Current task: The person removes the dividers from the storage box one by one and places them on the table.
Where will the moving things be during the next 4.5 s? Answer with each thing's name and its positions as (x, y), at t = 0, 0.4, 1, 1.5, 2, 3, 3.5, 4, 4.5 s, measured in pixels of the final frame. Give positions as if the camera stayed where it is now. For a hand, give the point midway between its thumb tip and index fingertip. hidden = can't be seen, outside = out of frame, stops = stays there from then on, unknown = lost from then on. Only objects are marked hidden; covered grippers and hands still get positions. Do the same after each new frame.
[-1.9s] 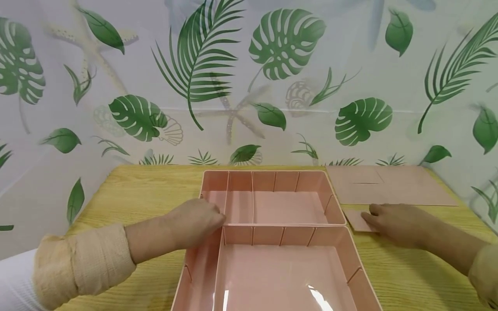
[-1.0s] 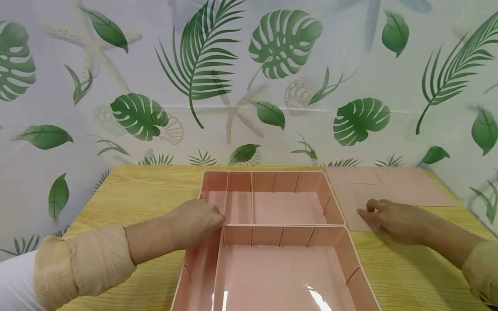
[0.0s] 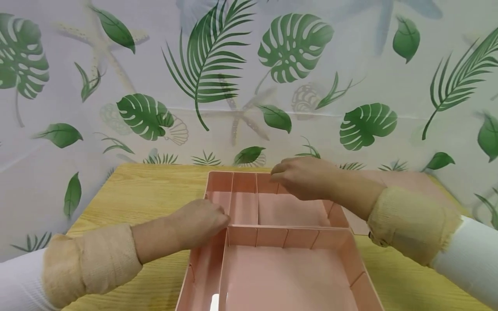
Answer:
short pink divider: (258, 199) (258, 199) (257, 208) (261, 192) (314, 171) (452, 217) (439, 230) (437, 225) (442, 227)
right hand: (284, 181) (259, 196) (265, 213) (271, 190) (321, 169) (438, 214) (426, 227) (426, 221) (373, 192)

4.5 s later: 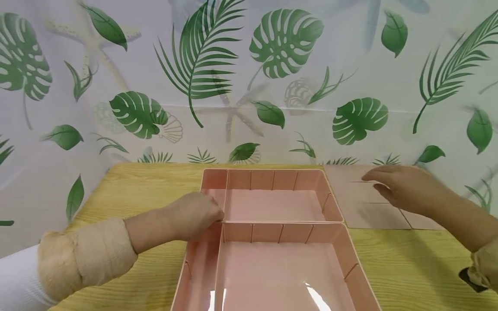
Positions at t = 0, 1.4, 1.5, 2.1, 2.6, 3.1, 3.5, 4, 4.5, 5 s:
long pink divider: (218, 267) (215, 266) (214, 264) (220, 224) (321, 180) (391, 228) (387, 248) (384, 242) (382, 239) (362, 243)
left hand: (220, 215) (216, 215) (216, 215) (219, 215) (216, 211) (216, 214) (216, 214) (212, 206) (214, 208) (214, 210)
right hand: (366, 184) (230, 286) (229, 284) (232, 248) (320, 184) (374, 220) (367, 238) (368, 246) (366, 241) (360, 219)

